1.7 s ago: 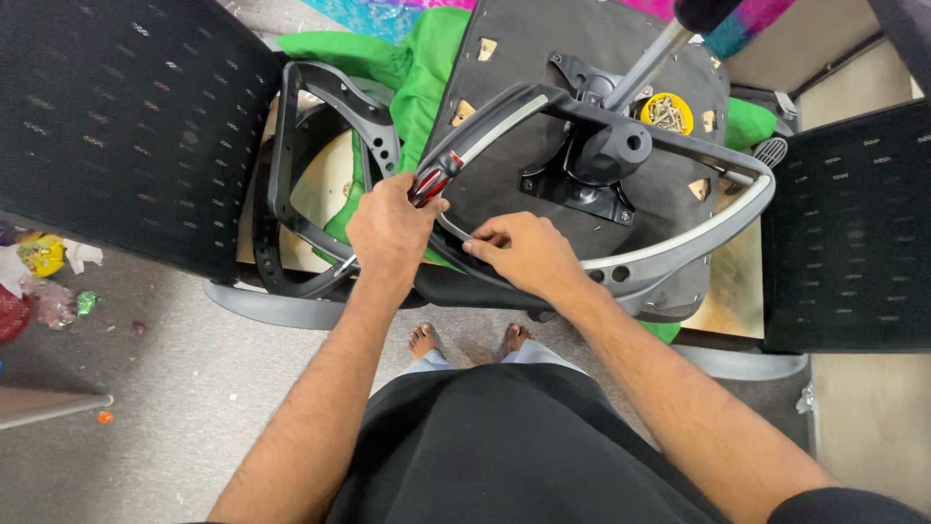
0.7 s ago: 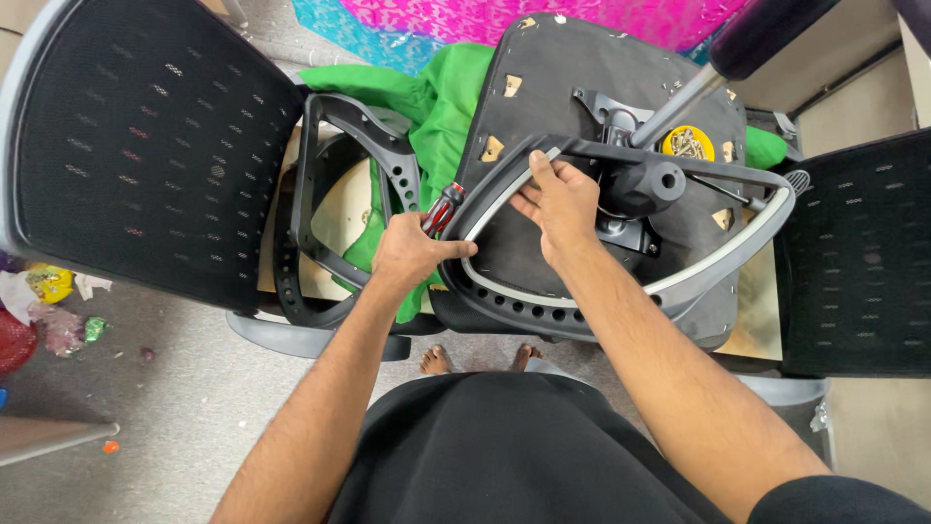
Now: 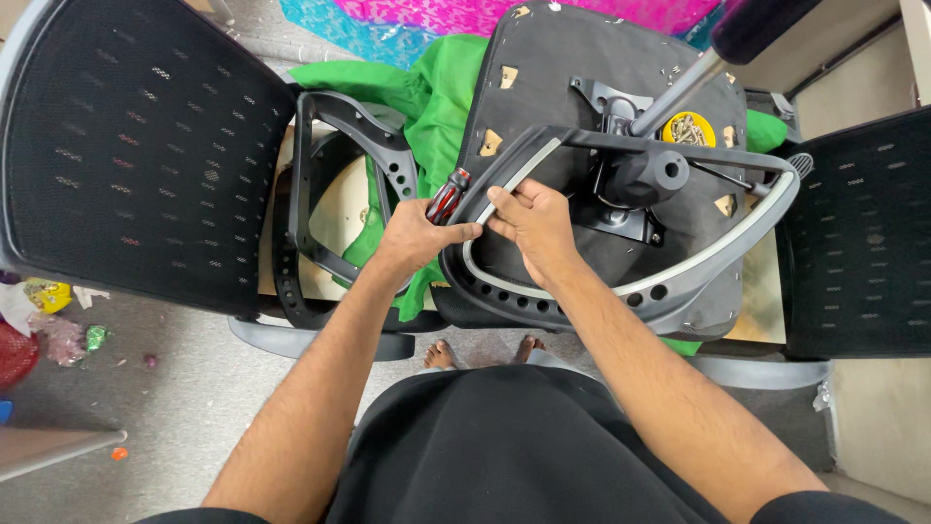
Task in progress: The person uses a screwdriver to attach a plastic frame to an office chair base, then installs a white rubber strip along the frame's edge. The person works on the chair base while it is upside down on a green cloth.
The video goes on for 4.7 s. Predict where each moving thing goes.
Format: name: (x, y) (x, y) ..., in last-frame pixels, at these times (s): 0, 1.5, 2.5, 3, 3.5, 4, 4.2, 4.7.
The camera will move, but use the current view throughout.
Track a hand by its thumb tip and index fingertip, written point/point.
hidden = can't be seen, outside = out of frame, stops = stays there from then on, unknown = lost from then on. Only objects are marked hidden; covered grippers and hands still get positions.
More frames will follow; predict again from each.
red and black screwdriver: (448, 196) (443, 199) (440, 199) (459, 165) stops
grey plastic armrest frame: (676, 288) (669, 287) (670, 290) (661, 290) stops
left hand: (478, 234)/(448, 238) (473, 237)/(442, 240) (467, 242)/(441, 236) (495, 210)/(448, 201) stops
right hand: (495, 193)/(485, 185) (543, 139)/(515, 144) (532, 144)/(530, 149) (513, 155)/(517, 156) (523, 159)/(517, 158) (516, 153)/(516, 160) (516, 149)/(515, 159) (507, 154)/(526, 152)

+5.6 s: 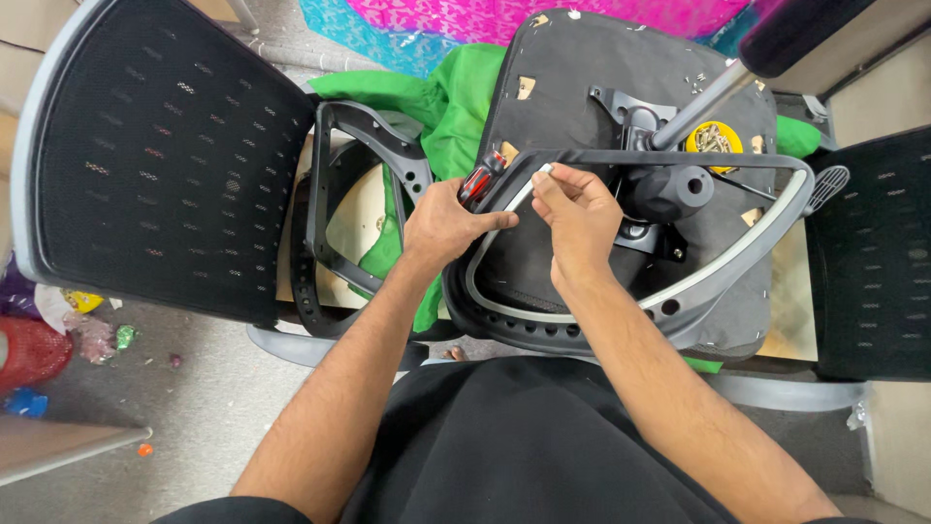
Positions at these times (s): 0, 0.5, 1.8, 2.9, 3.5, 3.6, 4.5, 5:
red and black screwdriver: (480, 179) (479, 182) (482, 186) (482, 180) (479, 180) (480, 180) (453, 210) (467, 195)
left hand: (517, 225)/(475, 214) (516, 231)/(476, 214) (514, 234)/(487, 210) (501, 183)/(479, 211) (499, 184)/(478, 208) (499, 183)/(479, 204) (478, 239)/(452, 238) (491, 234)/(457, 240)
right hand: (542, 179)/(551, 175) (543, 181)/(550, 177) (527, 184)/(543, 182) (536, 177)/(530, 182) (524, 188)/(526, 184) (527, 183)/(527, 183) (478, 242)/(476, 225) (471, 298)/(477, 301)

